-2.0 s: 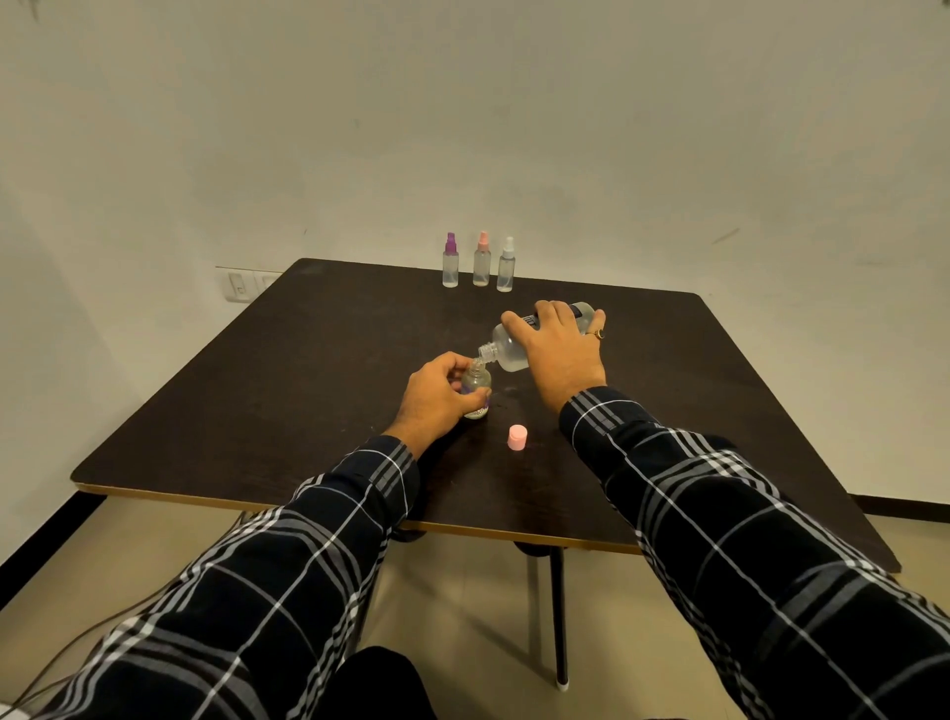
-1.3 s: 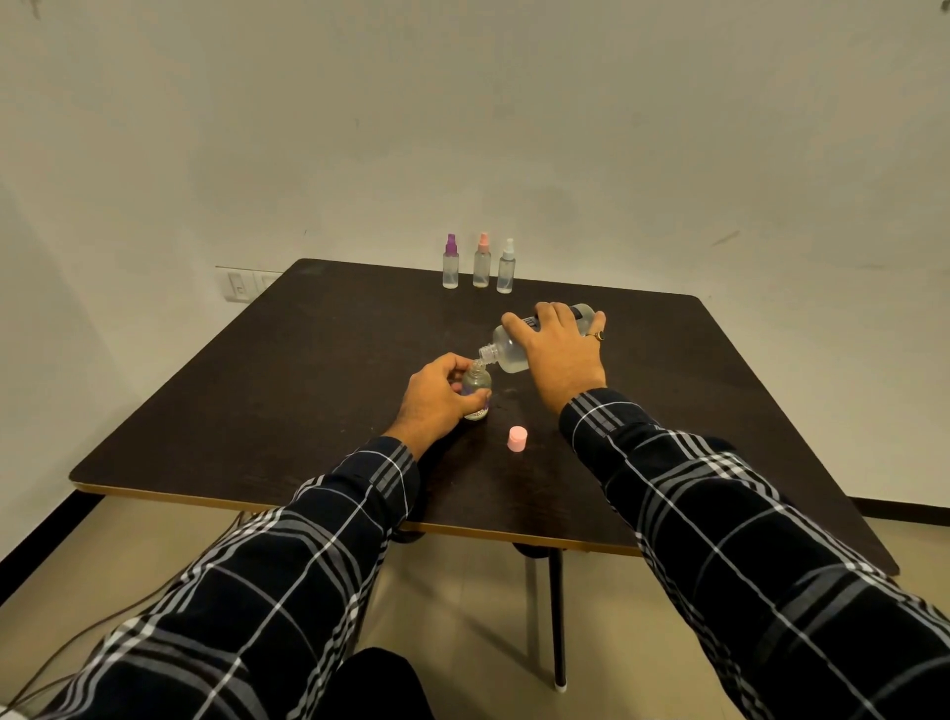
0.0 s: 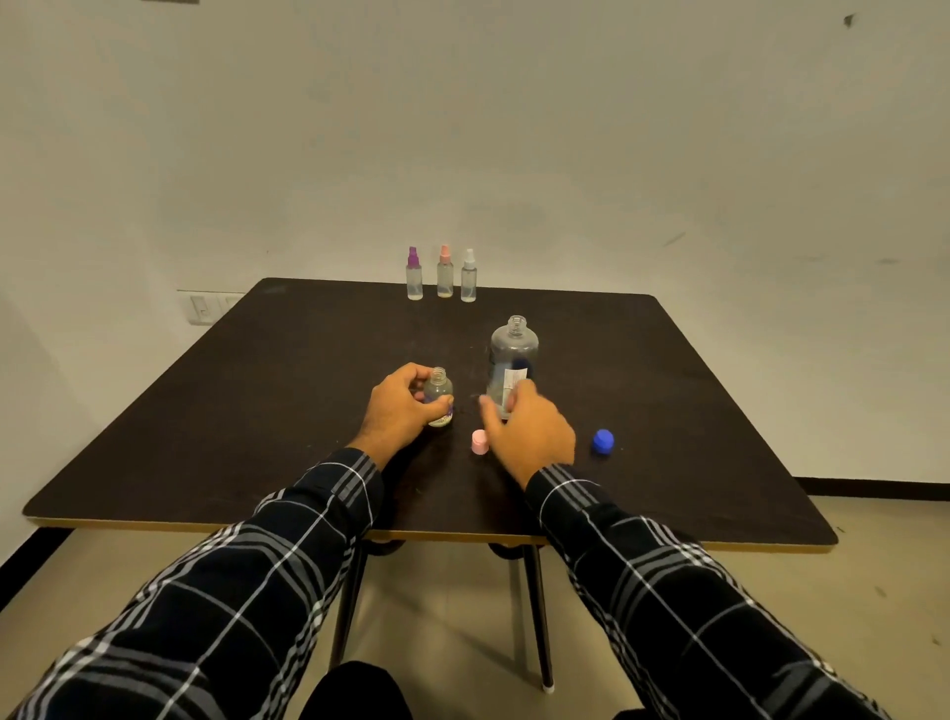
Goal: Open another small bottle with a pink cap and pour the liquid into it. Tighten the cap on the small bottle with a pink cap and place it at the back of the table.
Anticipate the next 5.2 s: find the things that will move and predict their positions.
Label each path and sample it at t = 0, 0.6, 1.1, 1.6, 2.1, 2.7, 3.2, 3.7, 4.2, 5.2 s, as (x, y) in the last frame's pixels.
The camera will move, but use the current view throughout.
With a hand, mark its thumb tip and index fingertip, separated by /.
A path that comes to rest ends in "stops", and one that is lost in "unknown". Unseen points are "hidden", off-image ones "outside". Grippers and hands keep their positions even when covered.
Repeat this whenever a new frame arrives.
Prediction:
large clear bottle: (512, 370) (512, 370) (512, 370) (512, 370) (512, 370) (512, 370) (562, 345) (572, 337) stops
small clear bottle with purple label: (438, 399) (439, 400) (438, 399) (435, 398) (436, 399) (441, 403) (496, 342) (515, 291) (509, 288) (504, 280)
pink bottle cap: (479, 441) (454, 369) (438, 369) (436, 373) (438, 372) (442, 372) (501, 314) (518, 267) (510, 266) (506, 260)
left hand: (449, 402)/(438, 377) (452, 403)/(440, 380) (451, 405)/(438, 379) (447, 407)/(438, 382) (450, 406)/(439, 381) (454, 405)/(443, 379) (505, 342)/(496, 320) (523, 288)/(511, 276) (513, 278)/(501, 269) (503, 276)/(492, 265)
right hand: (484, 398)/(511, 401) (453, 374)/(454, 363) (442, 394)/(438, 364) (428, 396)/(428, 373) (435, 393)/(436, 364) (484, 389)/(555, 365) (536, 366)/(577, 342) (549, 355)/(591, 331) stops

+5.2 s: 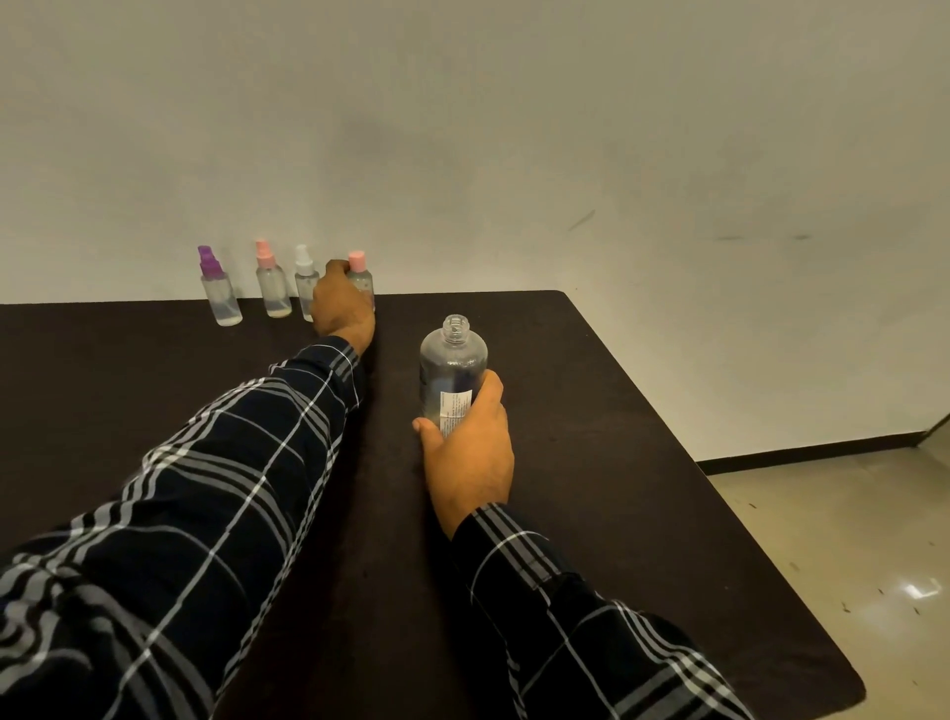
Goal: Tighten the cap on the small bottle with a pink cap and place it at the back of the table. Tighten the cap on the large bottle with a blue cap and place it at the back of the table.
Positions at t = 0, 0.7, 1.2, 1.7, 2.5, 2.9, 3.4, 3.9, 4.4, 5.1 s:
large clear bottle: (453, 386) (455, 384) (430, 436) (326, 552) (319, 575) (320, 573) (320, 567) stops
left hand: (358, 283)/(342, 267) (361, 313)/(348, 283) (393, 382)/(416, 368) (347, 553)/(325, 465) (344, 568)/(321, 482) (347, 567)/(322, 483) (347, 565)/(325, 474) (347, 559)/(325, 473) (347, 558)/(327, 479) (348, 560)/(328, 487)
right hand: (419, 417)/(482, 365) (424, 418)/(481, 369) (398, 492)/(454, 425) (456, 552)/(486, 495) (321, 488)/(311, 421) (316, 493)/(306, 427) (282, 485)/(328, 395) (249, 506)/(336, 424) (228, 482)/(326, 453) (224, 468)/(346, 437)

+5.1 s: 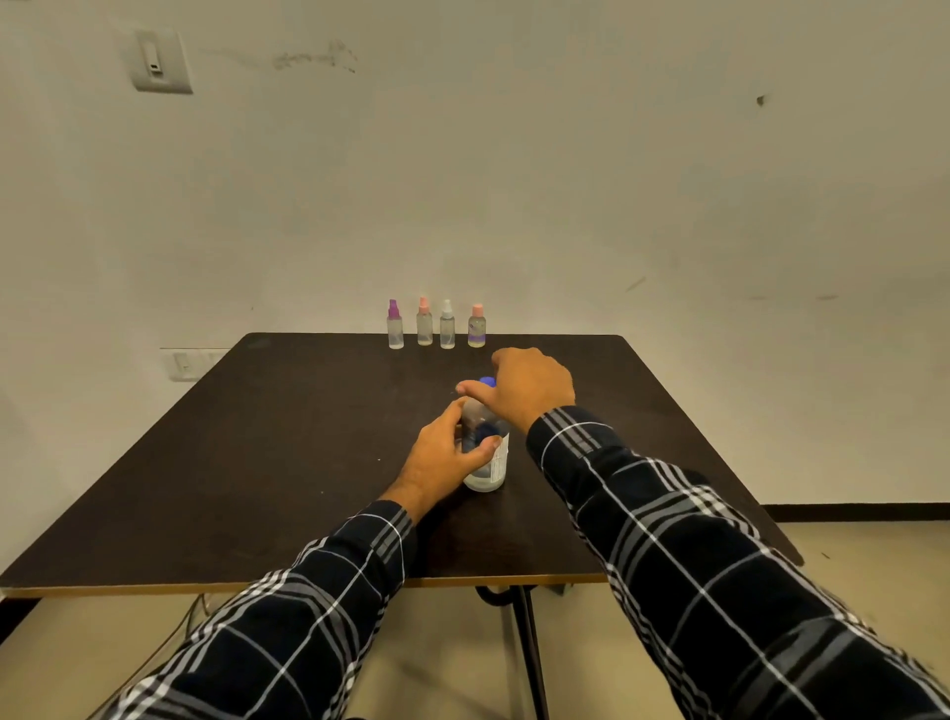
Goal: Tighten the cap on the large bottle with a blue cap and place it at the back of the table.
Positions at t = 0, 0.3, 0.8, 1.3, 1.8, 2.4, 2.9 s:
large clear bottle: (485, 441) (485, 441) (485, 442) (485, 441) (485, 442) (484, 442) (504, 411)
blue bottle cap: (487, 384) (486, 389) (487, 389) (489, 387) (486, 390) (487, 388) (509, 363)
left hand: (498, 439)/(488, 408) (498, 441)/(487, 404) (498, 440)/(487, 402) (497, 441)/(486, 402) (498, 440)/(487, 403) (498, 441)/(488, 402) (510, 411)/(498, 376)
right hand: (459, 381)/(502, 380) (498, 395)/(471, 386) (486, 392)/(474, 375) (489, 402)/(477, 382) (487, 392)/(473, 379) (485, 368)/(495, 356) (491, 433)/(509, 398)

